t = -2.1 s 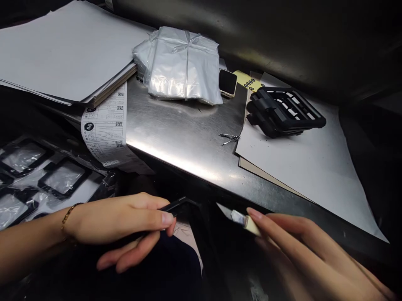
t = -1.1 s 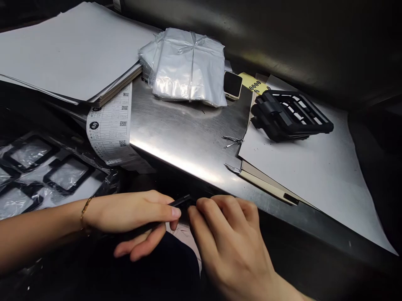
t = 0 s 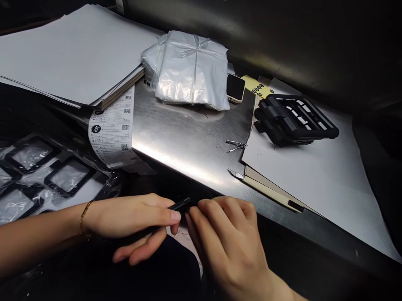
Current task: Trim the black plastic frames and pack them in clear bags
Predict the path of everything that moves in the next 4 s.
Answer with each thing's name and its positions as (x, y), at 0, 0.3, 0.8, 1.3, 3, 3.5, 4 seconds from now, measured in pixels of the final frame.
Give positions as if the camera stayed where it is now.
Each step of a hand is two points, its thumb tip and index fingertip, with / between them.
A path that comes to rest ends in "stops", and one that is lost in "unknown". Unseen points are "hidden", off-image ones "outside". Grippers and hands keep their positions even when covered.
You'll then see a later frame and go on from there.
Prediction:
black plastic frame: (182, 212) (185, 213) (187, 212) (178, 216) hidden hidden (160, 220)
cream-handled craft knife: (266, 191) (266, 191) (261, 182) (259, 179) (278, 190) stops
clear plastic bag: hidden hidden hidden hidden hidden (207, 116) (189, 198)
left hand: (179, 212)/(174, 240) (176, 208)/(173, 232) (179, 211)/(175, 234) (166, 209)/(166, 234) unknown
right hand: (195, 213)/(189, 216) (221, 201)/(222, 208) (262, 186)/(263, 176) (259, 186)/(258, 174) (194, 86)/(194, 81) (193, 124)/(190, 127) (171, 216)/(162, 214)

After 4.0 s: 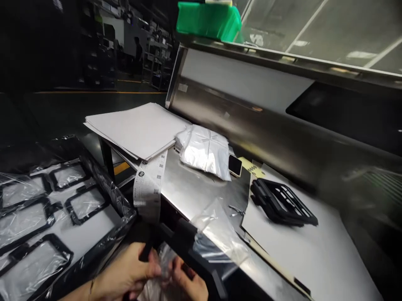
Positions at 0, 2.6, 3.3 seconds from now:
black plastic frame: (182, 259) (133, 258) (91, 236)
clear plastic bag: (204, 247) (139, 251) (91, 236)
left hand: (162, 260)/(151, 262) (111, 250)/(107, 254) (82, 226)/(81, 224)

